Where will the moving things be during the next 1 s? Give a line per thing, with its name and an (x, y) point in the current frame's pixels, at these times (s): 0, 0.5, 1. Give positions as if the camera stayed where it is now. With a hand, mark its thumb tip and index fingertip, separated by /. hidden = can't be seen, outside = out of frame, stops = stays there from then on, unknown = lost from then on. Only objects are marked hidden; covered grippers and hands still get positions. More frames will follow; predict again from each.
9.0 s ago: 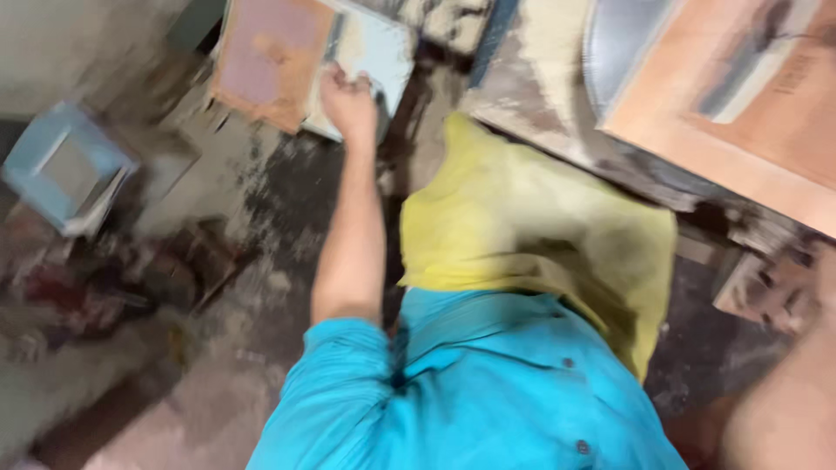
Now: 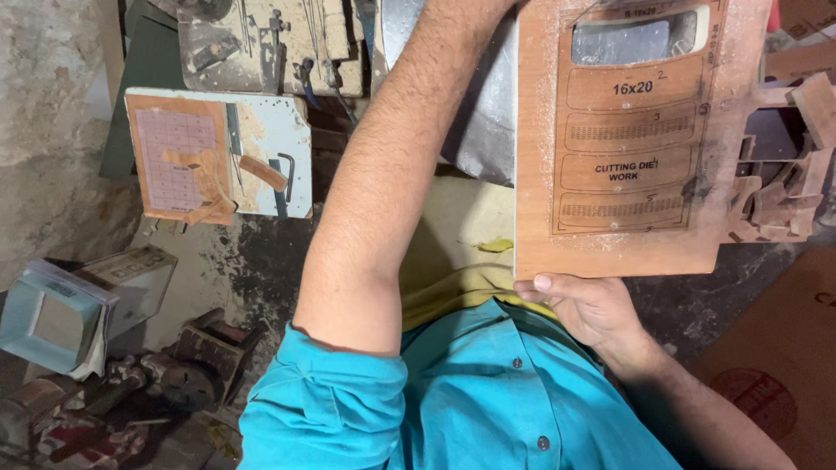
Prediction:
plywood die board with printed template and cut-out slot: (630, 131) (681, 99) (709, 31)
right hand: (544, 281)/(537, 259) (669, 246)/(669, 241) (693, 102)/(731, 72)

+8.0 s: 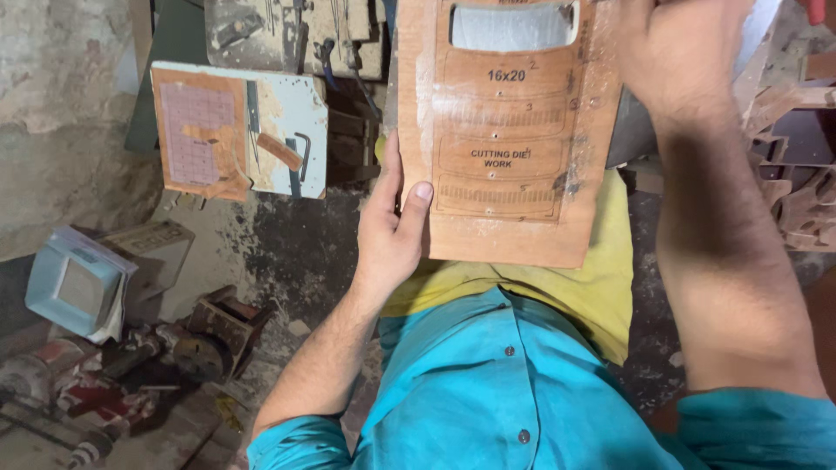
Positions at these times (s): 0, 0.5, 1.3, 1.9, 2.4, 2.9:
plywood die board with printed template and cut-out slot: (507, 120) (508, 119) (465, 23) (566, 25) (559, 6) (553, 29)
left hand: (425, 186)/(392, 133) (428, 186)/(394, 133) (510, 87)/(480, 6) (515, 48)/outside (524, 84)/outside (508, 86)/outside

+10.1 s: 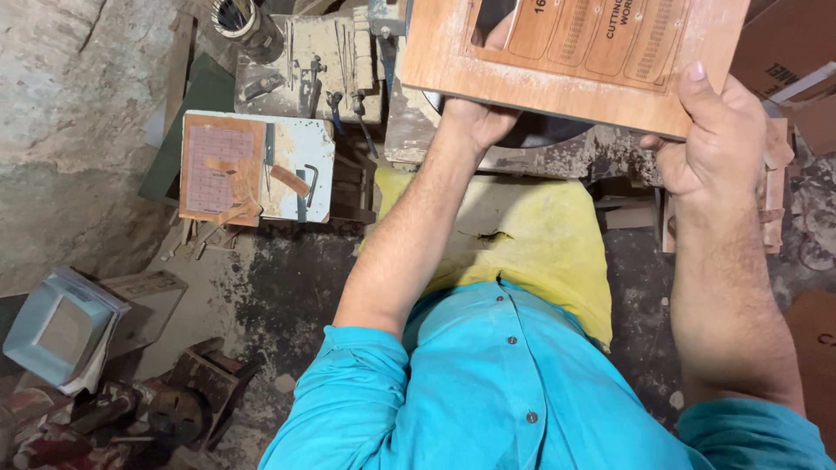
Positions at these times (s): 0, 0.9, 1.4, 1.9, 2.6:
plywood die board with printed template and cut-out slot: (577, 37) (569, 36) (567, 37) (570, 41) (557, 43)
left hand: (479, 27)/(527, 6) (473, 15)/(531, 6) (482, 14)/(532, 5) (484, 23)/(530, 11) (472, 62)/(518, 51)
right hand: (699, 64)/(672, 62) (687, 62)/(662, 62) (683, 64)/(654, 63) (690, 64)/(663, 64) (664, 65)/(641, 74)

